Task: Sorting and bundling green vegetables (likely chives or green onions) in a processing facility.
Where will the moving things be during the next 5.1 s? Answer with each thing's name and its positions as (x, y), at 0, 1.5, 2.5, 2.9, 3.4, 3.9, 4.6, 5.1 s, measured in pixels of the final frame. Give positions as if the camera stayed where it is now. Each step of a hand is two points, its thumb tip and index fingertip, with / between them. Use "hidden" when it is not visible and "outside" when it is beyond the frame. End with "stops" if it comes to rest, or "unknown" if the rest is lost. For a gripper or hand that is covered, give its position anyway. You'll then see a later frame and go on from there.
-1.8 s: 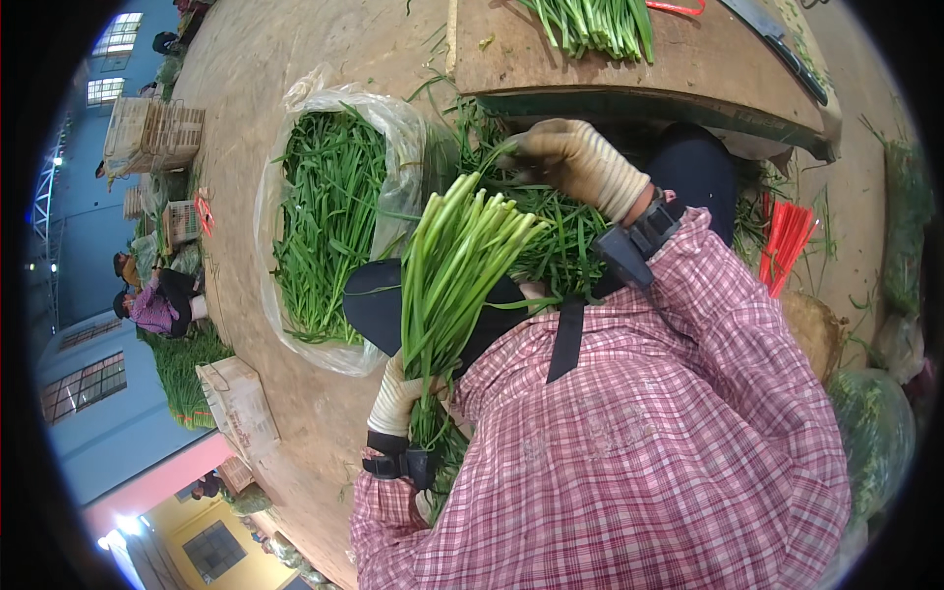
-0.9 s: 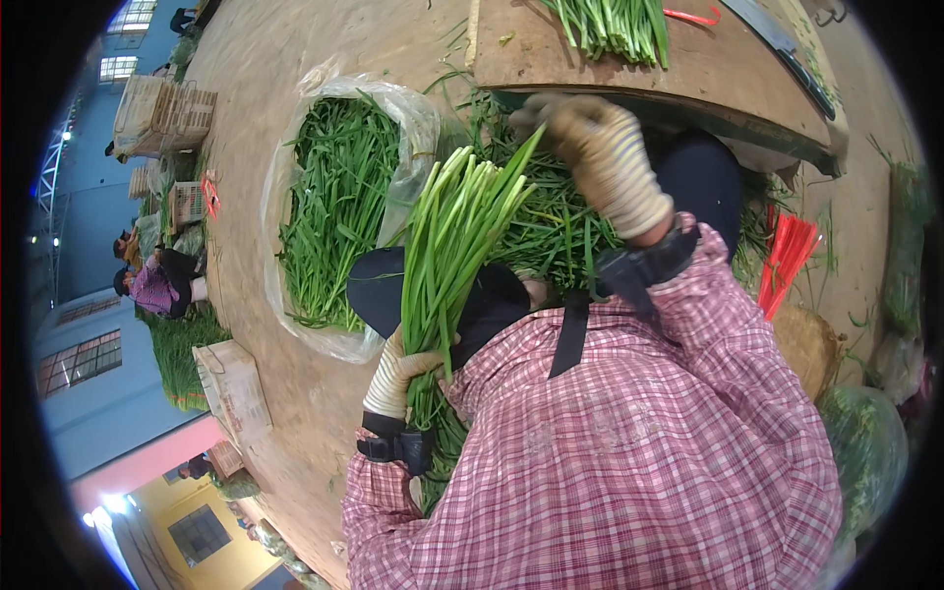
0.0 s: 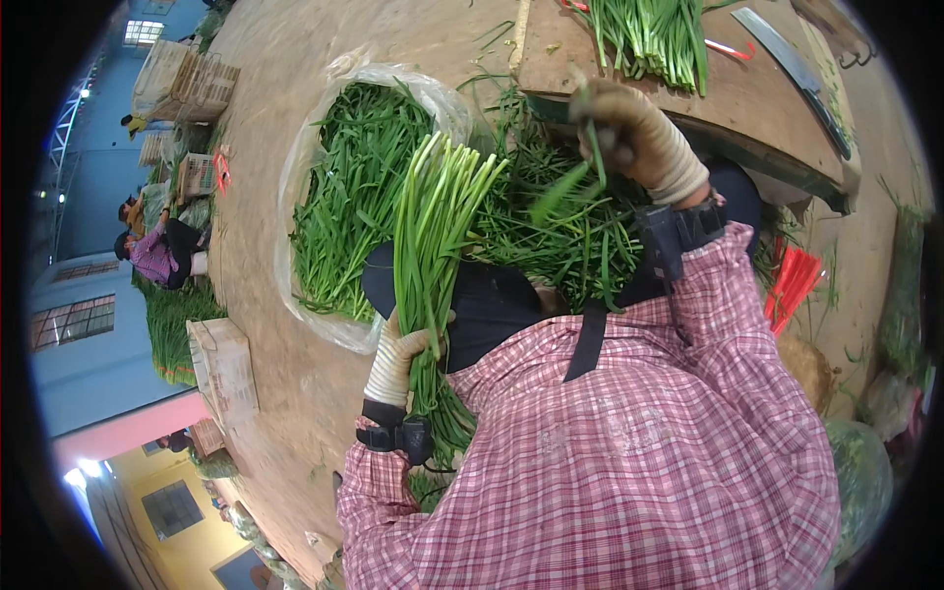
bunch of green chives: (428, 265) (418, 231) (419, 256) (414, 232) (411, 189) (431, 207) (469, 221) (466, 184)
left hand: (438, 331)/(433, 299) (437, 307)/(432, 273) (381, 320)/(367, 270) (382, 303)/(358, 254) (371, 268)/(376, 217) (400, 284)/(385, 227) (464, 303)/(436, 232) (475, 298)/(455, 219)
right hand: (593, 103)/(585, 120) (519, 70)/(511, 65) (495, 178)/(486, 153) (550, 197)/(524, 181) (491, 95)/(454, 87) (520, 66)/(477, 96) (509, 95)/(474, 75) (501, 16)/(482, 38)

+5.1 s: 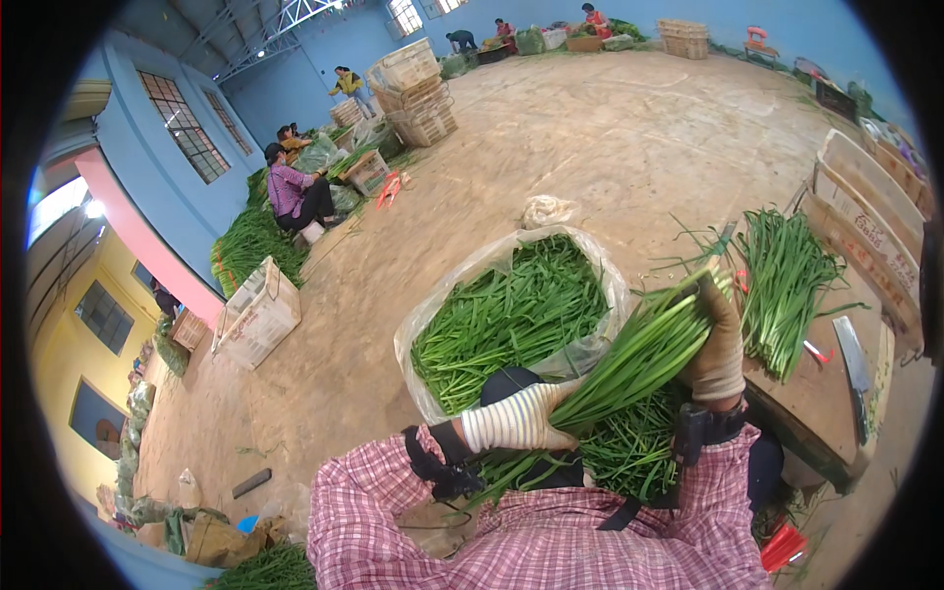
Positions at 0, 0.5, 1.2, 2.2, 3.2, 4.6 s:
bunch of green chives: (627, 369) (632, 348) (590, 273) (633, 352) (736, 250) (666, 322)
left hand: (575, 443)/(595, 385) (574, 419)/(604, 381) (504, 322)/(507, 260) (631, 413)/(646, 391) (710, 275)/(724, 269) (659, 341)/(646, 326)
right hand: (709, 281)/(691, 287) (730, 268)/(716, 244) (611, 143)/(621, 136) (665, 417)/(664, 410) (727, 265)/(725, 240) (664, 404)/(683, 387)

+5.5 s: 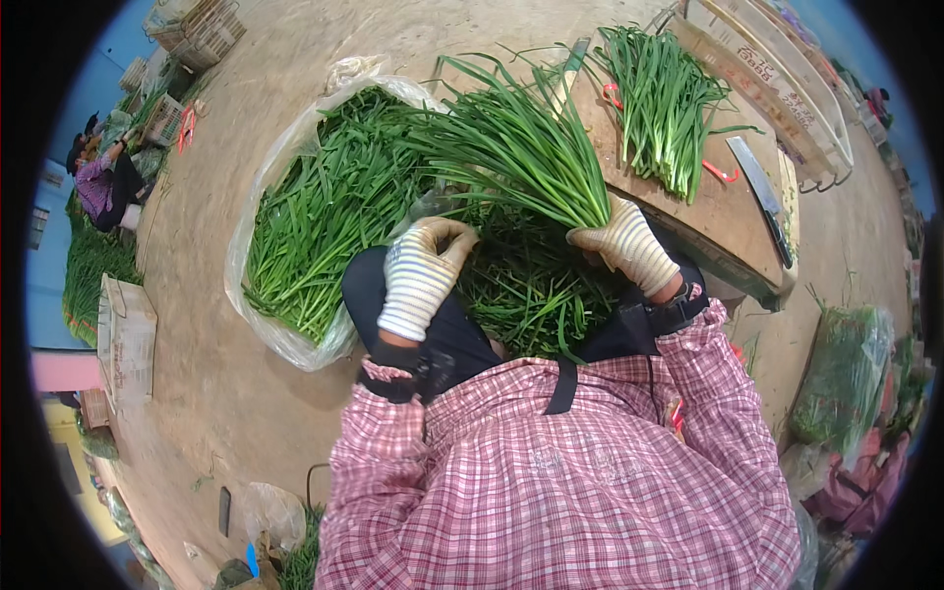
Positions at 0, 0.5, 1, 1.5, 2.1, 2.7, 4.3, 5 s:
bunch of green chives: (531, 155) (540, 148) (549, 134) (592, 78) (678, 101) (671, 108) (687, 102) (691, 114)
left hand: (461, 234)/(462, 220) (456, 155)/(452, 158) (558, 262)/(550, 222) (597, 83)/(602, 70) (652, 76)/(626, 38) (693, 148)/(690, 150) (673, 128)/(643, 83) (578, 91)/(571, 75)
right hand: (570, 238)/(578, 215) (574, 235)/(584, 211) (581, 229)/(599, 193) (600, 218)/(631, 186) (655, 151)/(654, 151) (647, 231)/(644, 232) (668, 166)/(677, 158) (713, 177)/(719, 180)

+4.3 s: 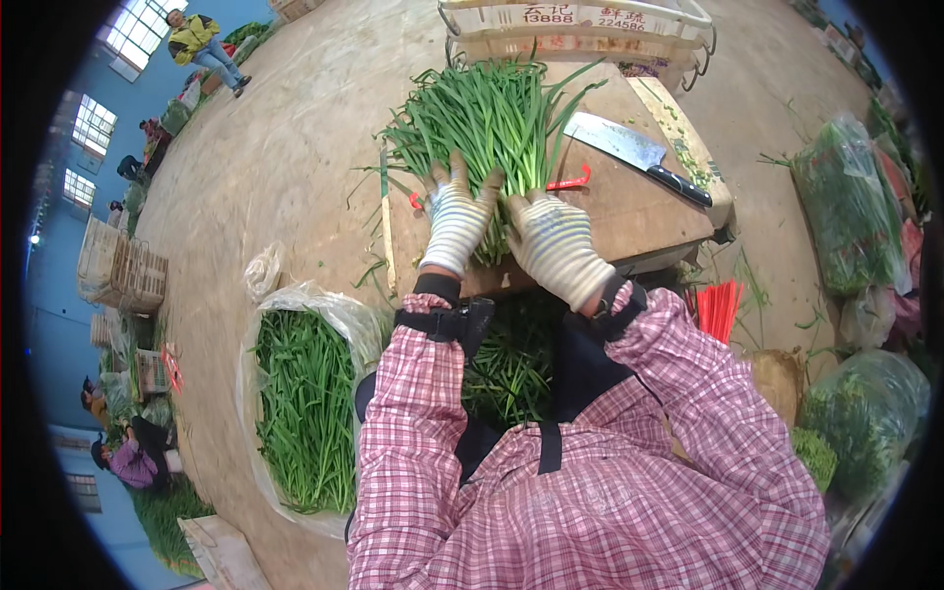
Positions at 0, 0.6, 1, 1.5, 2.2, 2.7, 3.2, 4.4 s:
red tie strip: (566, 183) (565, 184) (543, 154) (566, 155) (597, 157) stops
left hand: (501, 174)/(452, 148) (409, 203)/(396, 190) (469, 161)/(467, 162) (421, 194)/(417, 182) (487, 208)/(451, 185) (347, 341)/(333, 313) (334, 495)/(322, 487) (316, 425)/(310, 414)
right hand: (512, 226)/(518, 209) (581, 174)/(592, 167) (539, 142)/(537, 140) (556, 173)/(555, 147) (868, 318)/(870, 310) (756, 292)/(753, 280) (734, 234)/(729, 220) (913, 341)/(915, 334)

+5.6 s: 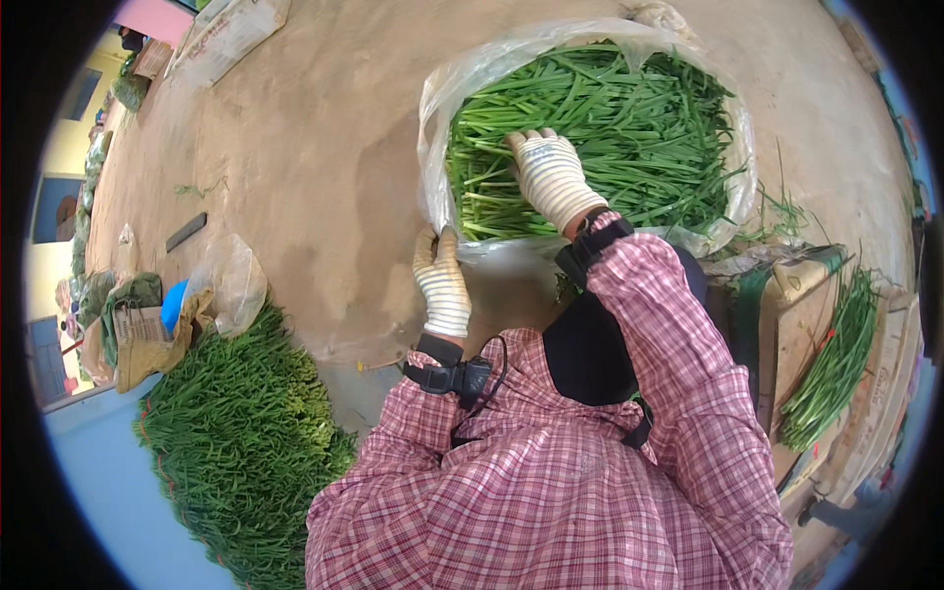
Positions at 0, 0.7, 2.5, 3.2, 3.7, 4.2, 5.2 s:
bunch of green chives: (568, 180) (559, 208) (584, 200) (572, 205) (671, 146) hidden (615, 333)
left hand: (448, 234)/(447, 227) (443, 244)/(443, 237) (482, 225)/(474, 203) (506, 245)/(484, 195) (515, 265)/(500, 186) (538, 229)/(527, 133) (569, 400)/(585, 362)
right hand: (521, 157)/(512, 141) (502, 244)/(496, 203) (505, 222)/(508, 184) (515, 220)/(517, 191) (649, 66)/(653, 15) unknown

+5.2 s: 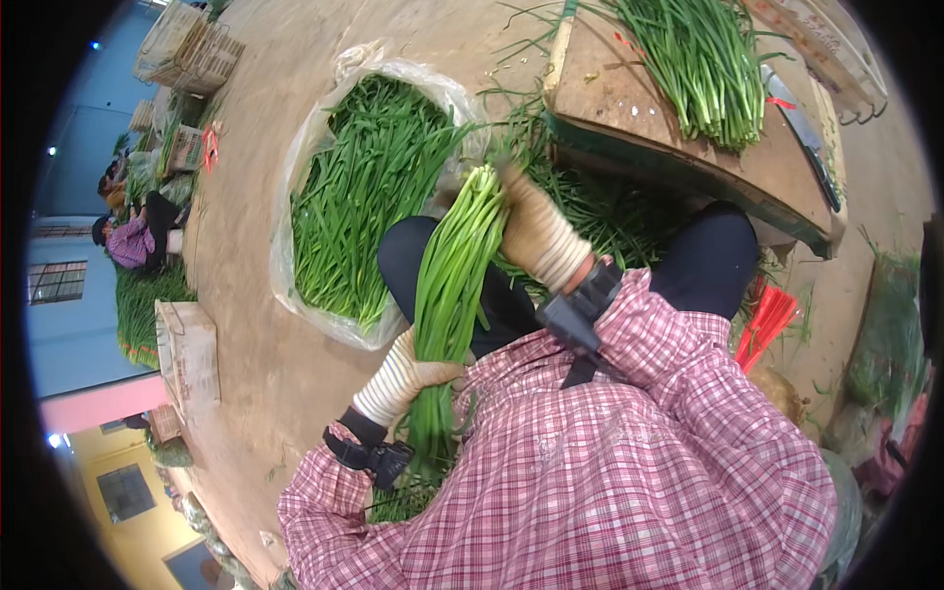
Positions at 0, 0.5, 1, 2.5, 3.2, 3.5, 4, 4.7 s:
bunch of green chives: (447, 302) (412, 313) (418, 260) (446, 286) (462, 284) (459, 288) (466, 294) (426, 278)
left hand: (462, 373)/(460, 336) (424, 381)/(428, 345) (368, 301)/(394, 238) (447, 337)/(458, 309) (462, 334)/(475, 303) (460, 330)/(477, 305) (466, 312)/(489, 306) (429, 314)/(446, 289)
right hand: (498, 157)/(462, 171) (576, 189)/(589, 174) (587, 188)/(586, 177) (541, 189)/(547, 175) (527, 215)/(521, 218) (606, 164)/(606, 157) (494, 280)/(490, 274) (627, 199)/(635, 194)

